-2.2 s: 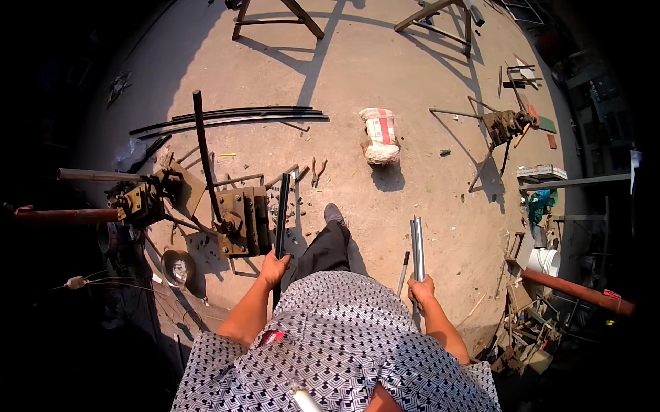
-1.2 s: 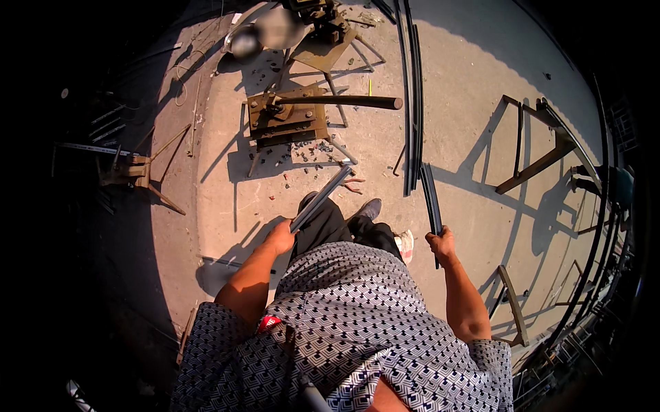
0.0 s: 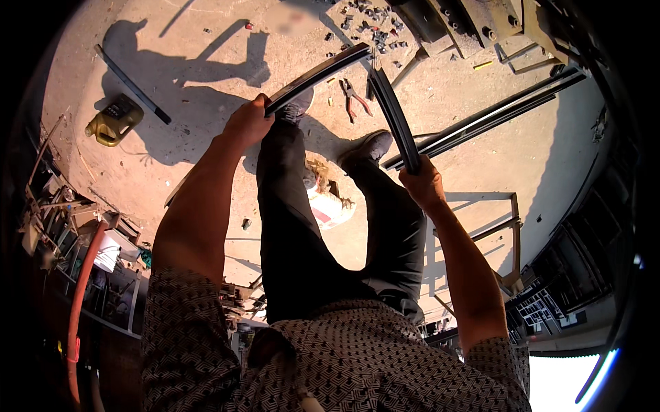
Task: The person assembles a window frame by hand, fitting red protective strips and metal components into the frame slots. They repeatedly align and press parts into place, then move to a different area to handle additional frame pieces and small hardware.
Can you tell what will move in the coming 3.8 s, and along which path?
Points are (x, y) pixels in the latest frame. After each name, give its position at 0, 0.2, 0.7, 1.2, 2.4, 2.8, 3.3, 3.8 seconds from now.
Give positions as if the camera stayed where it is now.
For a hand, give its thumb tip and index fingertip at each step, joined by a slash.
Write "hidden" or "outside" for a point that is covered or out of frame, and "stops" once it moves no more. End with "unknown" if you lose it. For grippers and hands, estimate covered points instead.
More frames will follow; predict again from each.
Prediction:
long metal profile with red film: (284, 97) (279, 79) (271, 66) (277, 58) (280, 100) stops
short metal profile with red film: (399, 124) (378, 110) (353, 90) (347, 78) (352, 92) (347, 114) (366, 113) (371, 103)
short grey grooved metal profile: (392, 126) (369, 107) (345, 82) (342, 78) (339, 140) stops
left hand: (272, 114)/(265, 106) (269, 95)/(262, 88) (267, 77)/(259, 69) (274, 73)/(262, 60) (314, 132)/(311, 110) (331, 114)/(324, 95) (359, 85)/(349, 50) (369, 62)/(362, 52)
right hand: (403, 169)/(410, 166) (383, 151)/(390, 149) (355, 121)/(362, 121) (344, 110)/(348, 106) (347, 112)/(348, 116) (347, 121)/(338, 125) (357, 141)/(351, 139) (363, 134)/(354, 133)

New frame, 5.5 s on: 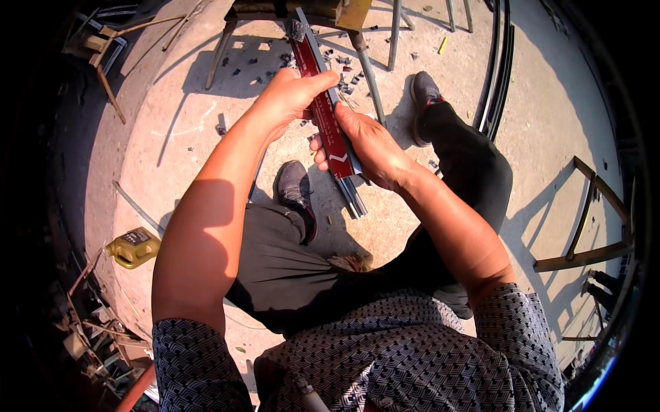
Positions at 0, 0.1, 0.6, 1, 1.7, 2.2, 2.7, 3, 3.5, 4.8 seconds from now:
short metal profile with red film: (324, 98) (313, 88) (276, 94) (273, 98) (282, 92) (287, 100) (290, 104) (291, 106) (292, 107) (295, 112)
left hand: (339, 74)/(334, 89) (325, 60)/(326, 76) (285, 60)/(285, 71) (281, 70)/(280, 78) (295, 69)/(293, 76) (299, 72)/(297, 81) (303, 71)/(299, 79) (306, 72)/(302, 79) stops
right hand: (341, 102)/(314, 125) (342, 96)/(316, 121) (312, 122)/(310, 112) (302, 141)/(299, 124) (302, 156)/(313, 142) (302, 159)/(314, 150) (301, 166)/(313, 156) (302, 167)/(311, 155) (302, 169)/(312, 156) (305, 169)/(314, 162)

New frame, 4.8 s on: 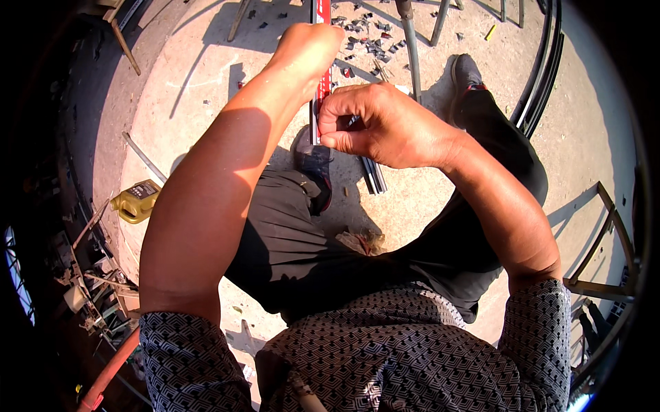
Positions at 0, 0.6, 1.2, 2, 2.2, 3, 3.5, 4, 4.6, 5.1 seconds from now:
short metal profile with red film: (324, 75) (320, 74) (322, 73) (320, 72) (322, 75) (321, 81) (313, 76) (316, 78) (311, 73) (310, 71)
left hand: (347, 30)/(338, 42) (336, 32)/(331, 42) (340, 33)/(334, 42) (335, 31)/(332, 42) (337, 35)/(342, 45) (343, 34)/(341, 50) (329, 25)/(329, 41) (334, 28)/(333, 46) (329, 25)/(327, 39) (327, 24)/(324, 36)
right hand: (329, 143)/(340, 136) (329, 145)/(335, 132) (337, 141)/(338, 134) (328, 146)/(340, 135) (330, 145)/(337, 135) (337, 131)/(339, 128) (335, 144)/(334, 133) (342, 142)/(346, 141) (336, 136)/(341, 133) (324, 128)/(332, 125)

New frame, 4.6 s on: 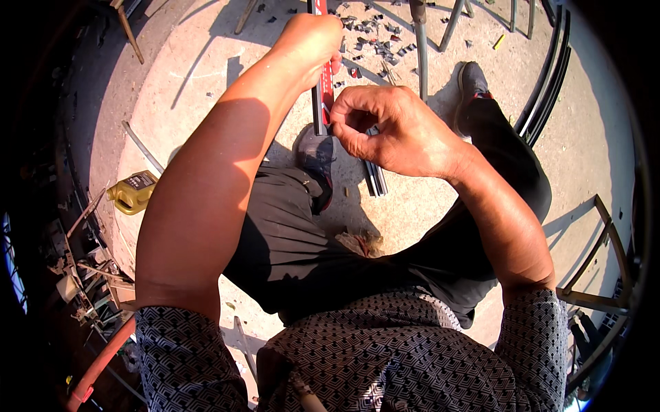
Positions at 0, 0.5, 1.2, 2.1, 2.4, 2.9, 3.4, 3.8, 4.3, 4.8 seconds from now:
short metal profile with red film: (324, 70) (323, 68) (322, 60) (350, 30) (374, 27) (383, 28) (372, 25) (334, 38) (295, 17) (275, 18)
left hand: (343, 23)/(341, 37) (341, 22)/(338, 34) (344, 25)/(342, 38) (374, 71)/(365, 56) (378, 77)/(370, 48) (363, 75)/(376, 68) (381, 70)/(371, 49) (336, 52)/(327, 47) (297, 31)/(292, 29) (281, 18)/(279, 22)
right hand: (347, 136)/(353, 133) (336, 128)/(343, 125) (373, 68)/(378, 61) (387, 30)/(383, 32) (379, 26)/(393, 45) (377, 26)/(386, 40) (388, 31)/(395, 40) (377, 58)/(385, 53) (367, 92)/(374, 80) (381, 112)/(391, 100)

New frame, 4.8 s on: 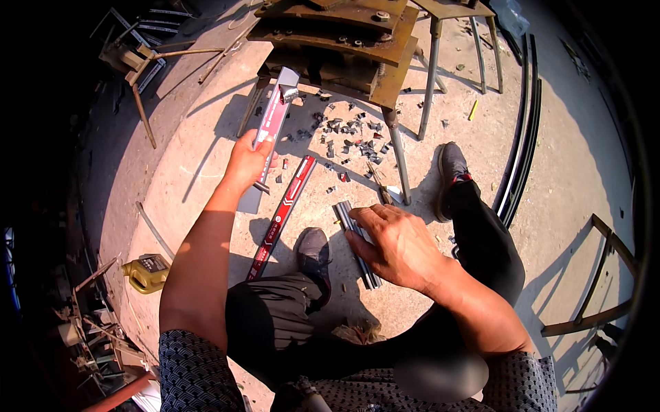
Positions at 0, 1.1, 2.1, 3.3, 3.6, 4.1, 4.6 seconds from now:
right hand: (355, 237)/(363, 223) (363, 242)/(371, 229) (364, 246)/(370, 231) (366, 252)/(371, 236) (368, 256)/(365, 230) (370, 258)/(368, 232) (372, 259)/(367, 233)

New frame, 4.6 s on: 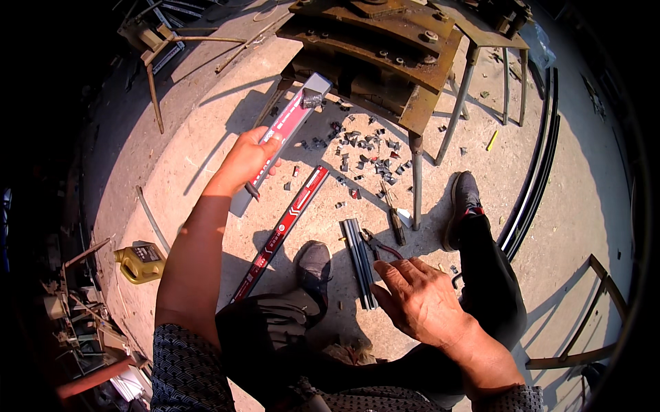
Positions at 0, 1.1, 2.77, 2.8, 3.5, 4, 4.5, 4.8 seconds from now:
left hand: (282, 135)/(283, 143) (278, 130)/(277, 139) (278, 130)/(277, 140) (278, 130)/(278, 140) (271, 123)/(271, 136) (277, 128)/(278, 141) (277, 128)/(277, 137) (277, 128)/(275, 136)

